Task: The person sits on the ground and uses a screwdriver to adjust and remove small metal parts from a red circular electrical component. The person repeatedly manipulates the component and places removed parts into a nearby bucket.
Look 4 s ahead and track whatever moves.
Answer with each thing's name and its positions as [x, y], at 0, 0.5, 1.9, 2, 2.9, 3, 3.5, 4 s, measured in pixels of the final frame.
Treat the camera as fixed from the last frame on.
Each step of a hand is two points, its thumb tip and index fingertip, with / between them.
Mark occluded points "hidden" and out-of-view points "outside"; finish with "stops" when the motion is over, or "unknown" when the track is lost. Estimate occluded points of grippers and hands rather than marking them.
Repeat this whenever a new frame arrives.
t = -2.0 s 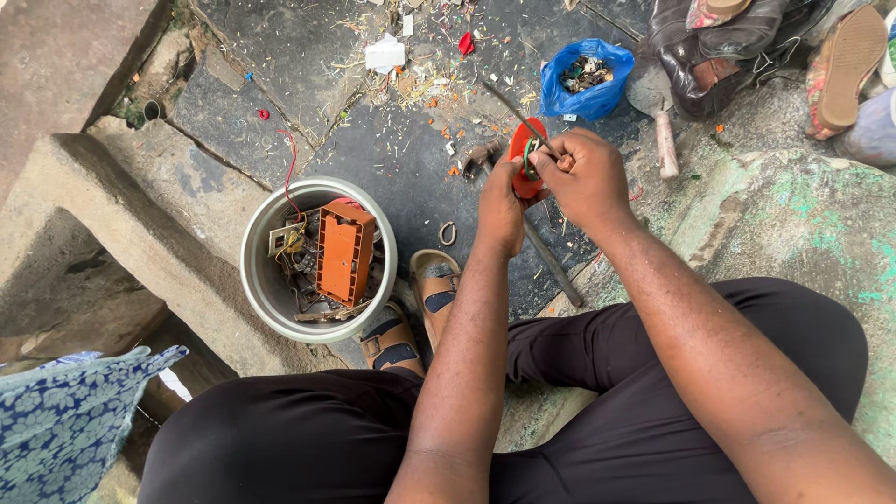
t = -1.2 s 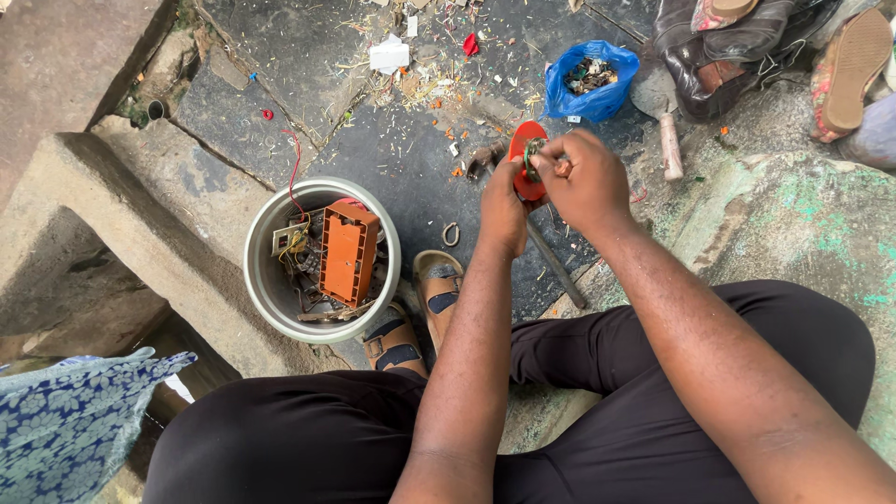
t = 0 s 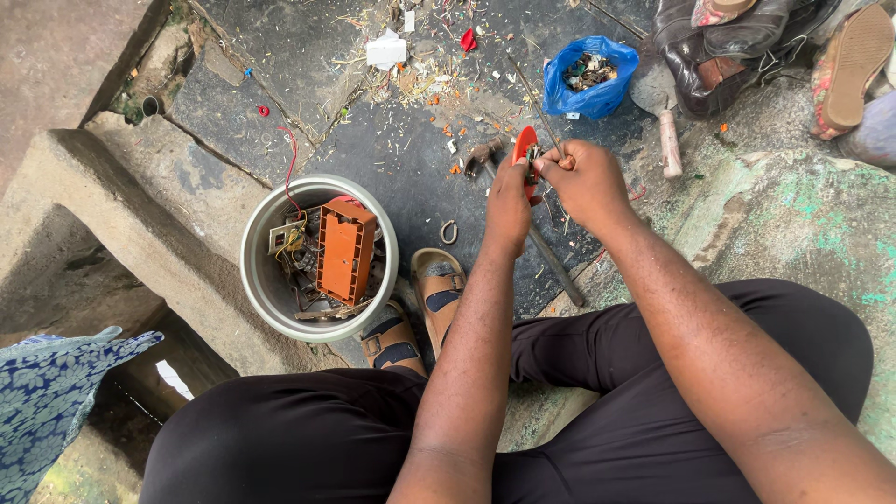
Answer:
long screwdriver with brown handle: [546, 123] [550, 152] [527, 141] [528, 146] [526, 153] [527, 161] [525, 148] [524, 145]

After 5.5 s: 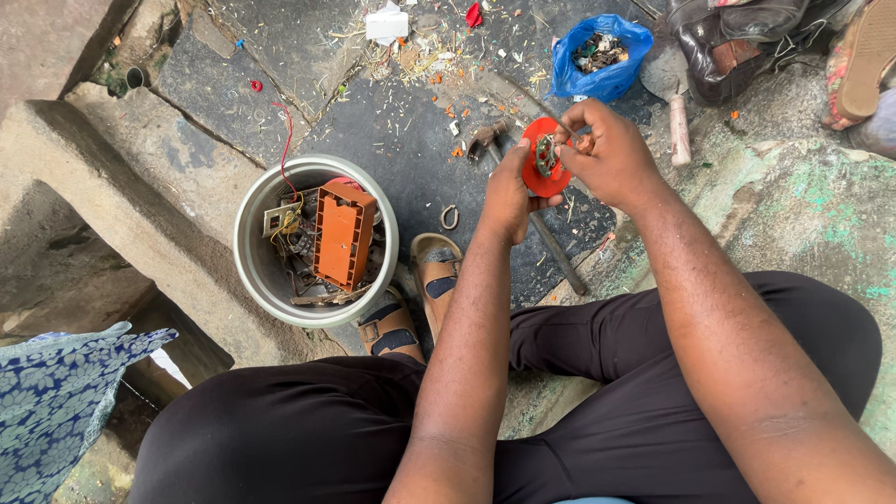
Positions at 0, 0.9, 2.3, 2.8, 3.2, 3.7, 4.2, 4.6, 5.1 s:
red round plastic component with circuit board: [546, 157] [541, 156] [552, 137] [530, 152] [537, 163] [530, 156] [526, 146] [523, 151] [498, 137]
long screwdriver with brown handle: [552, 113] [576, 119] [568, 120] [609, 130] [613, 103] [579, 100] [583, 122] [583, 91] [599, 89]
left hand: [523, 142]/[542, 140] [516, 144]/[542, 144] [515, 129]/[551, 118] [488, 153]/[523, 131] [511, 160]/[522, 140] [511, 154]/[514, 134] [501, 151]/[502, 129] [497, 154]/[501, 130] [474, 143]/[475, 118]
right hand: [562, 153]/[566, 134] [575, 125]/[578, 124] [558, 164]/[576, 144] [585, 143]/[585, 142] [573, 149]/[571, 136] [557, 146]/[560, 131] [560, 123]/[569, 141] [563, 122]/[564, 136] [583, 135]/[605, 102]

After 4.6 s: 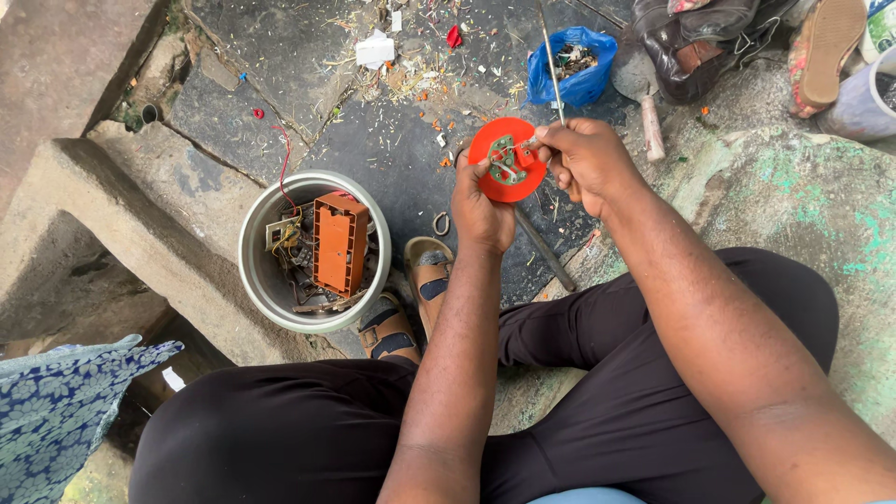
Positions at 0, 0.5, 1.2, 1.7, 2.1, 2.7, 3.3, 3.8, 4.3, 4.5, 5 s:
red round plastic component with circuit board: [507, 160] [482, 148] [448, 134] [450, 135] [451, 139] [450, 137] [453, 143] [444, 139] [462, 136] [452, 141] [515, 141]
long screwdriver with brown handle: [559, 98] [576, 96] [553, 126] [551, 128] [552, 134] [554, 136] [557, 139] [549, 144] [552, 141] [586, 131] [537, 128]
left hand: [482, 164]/[485, 141] [459, 155]/[459, 131] [438, 146]/[428, 132] [440, 147]/[431, 134] [445, 153]/[437, 133] [442, 151]/[435, 126] [443, 147]/[443, 133] [431, 140]/[433, 126] [449, 143]/[451, 128] [432, 140]/[440, 130] [498, 139]/[508, 127]
right hand: [542, 129]/[545, 142] [564, 141]/[583, 108] [584, 149]/[587, 133] [585, 150]/[583, 133] [589, 149]/[586, 139] [586, 152]/[589, 130] [581, 150]/[590, 141] [567, 169]/[573, 139] [573, 146]/[568, 137] [590, 136]/[595, 138] [542, 142]/[550, 142]

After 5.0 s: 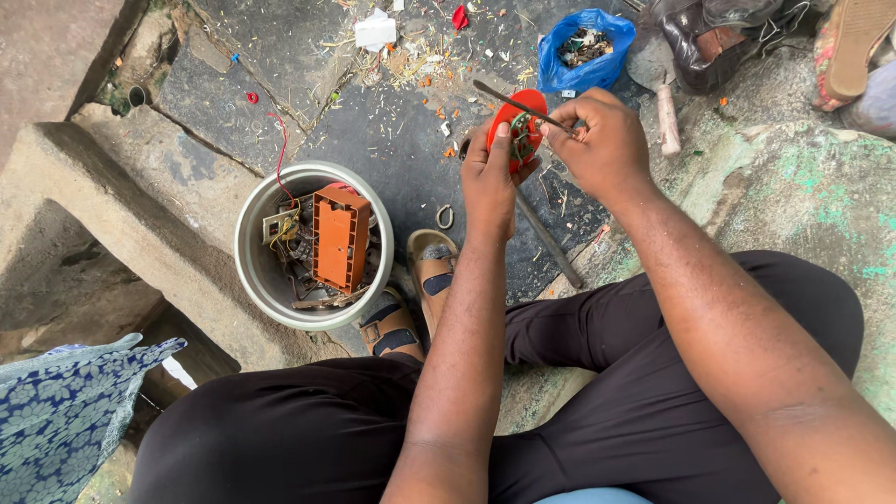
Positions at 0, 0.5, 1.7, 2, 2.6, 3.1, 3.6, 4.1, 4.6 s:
red round plastic component with circuit board: [518, 130] [520, 139] [454, 124] [456, 127] [466, 127] [467, 139] [453, 126] stops
long screwdriver with brown handle: [542, 116] [530, 143] [566, 126] [564, 133] [574, 144] [569, 157] [565, 150] [567, 134] [563, 137]
left hand: [501, 128]/[511, 115] [502, 133]/[507, 120] [436, 129]/[437, 112] [441, 133]/[441, 114] [462, 143]/[459, 121] [459, 153]/[455, 134] [440, 137]/[442, 119] [428, 130]/[431, 113] [429, 130]/[432, 111]
right hand: [547, 132]/[556, 131] [551, 143]/[555, 134] [605, 135]/[593, 131] [605, 140]/[592, 138] [605, 155]/[600, 154] [585, 175]/[588, 157] [584, 161]/[578, 159] [602, 146]/[592, 146] [600, 149]/[590, 149]

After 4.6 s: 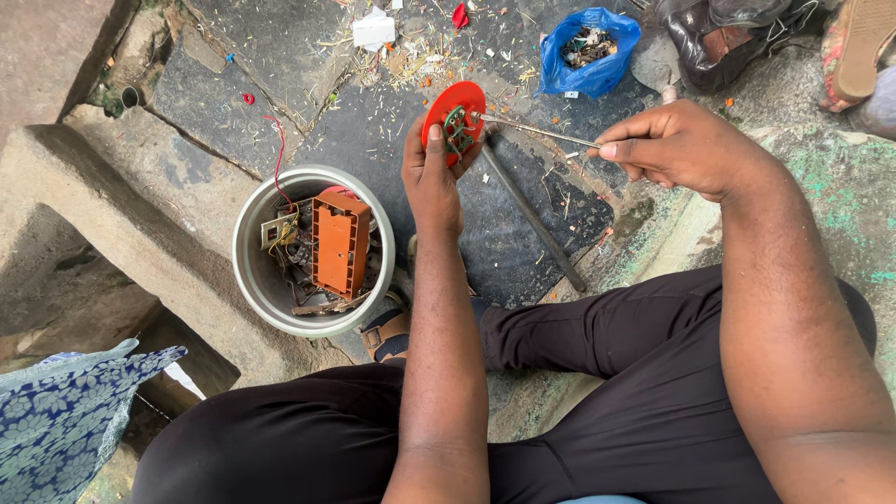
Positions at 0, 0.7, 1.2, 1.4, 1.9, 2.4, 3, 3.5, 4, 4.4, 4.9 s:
red round plastic component with circuit board: [454, 123] [453, 122] [451, 124] [452, 123] [452, 117] [452, 129] [466, 140] [448, 136] [444, 128] [444, 125] [435, 136]
long screwdriver with brown handle: [568, 137] [567, 137] [564, 134] [562, 135] [567, 144] [569, 158] [573, 160] [560, 154] [554, 146] [557, 150] [543, 165]
left hand: [432, 128]/[434, 109] [428, 130]/[433, 110] [423, 129]/[428, 111] [424, 129]/[431, 110] [439, 135]/[439, 113] [437, 139]/[436, 120] [454, 147]/[456, 133] [429, 139]/[432, 123] [420, 131]/[423, 115] stops
right hand: [606, 150]/[596, 150] [609, 148]/[595, 148] [606, 146]/[591, 143] [604, 148]/[591, 147] [606, 150]/[588, 156] [581, 175]/[588, 159] [594, 174]/[594, 159] [580, 168]/[582, 170] [593, 156]/[579, 161] [594, 161]/[576, 167] [565, 175]/[555, 179]

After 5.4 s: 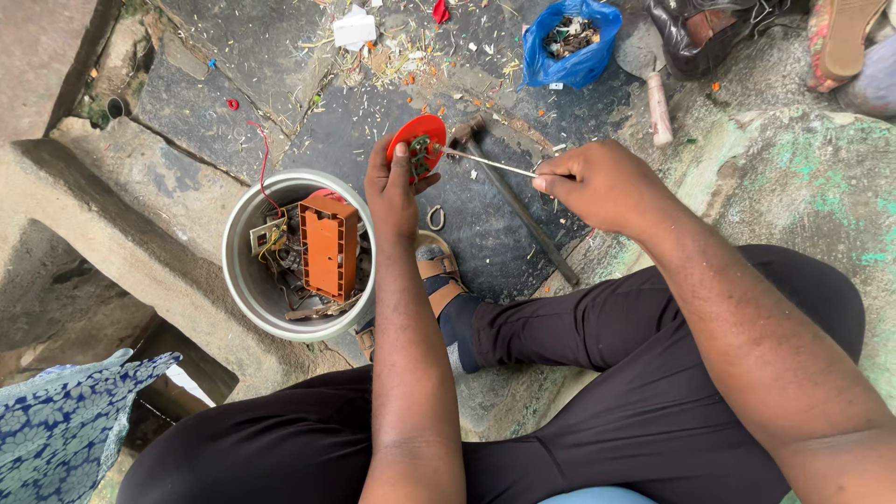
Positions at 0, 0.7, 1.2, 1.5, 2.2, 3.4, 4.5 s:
red round plastic component with circuit board: [417, 148] [419, 146] [417, 153] [432, 158] [482, 147] [497, 144] [442, 128]
long screwdriver with brown handle: [522, 172] [525, 175] [516, 180] [518, 183] [524, 95] [527, 130] [537, 152]
left hand: [399, 148]/[403, 133] [398, 145]/[402, 132] [400, 148]/[404, 135] [418, 158]/[419, 147] [450, 141]/[461, 127] [470, 140]/[485, 123] [427, 141]/[429, 120]
right hand: [538, 187]/[539, 175] [543, 179]/[532, 193] [531, 192]/[537, 205] [533, 197]/[544, 203] [518, 148]/[530, 131] [516, 143]/[532, 134] [569, 154]/[562, 157]

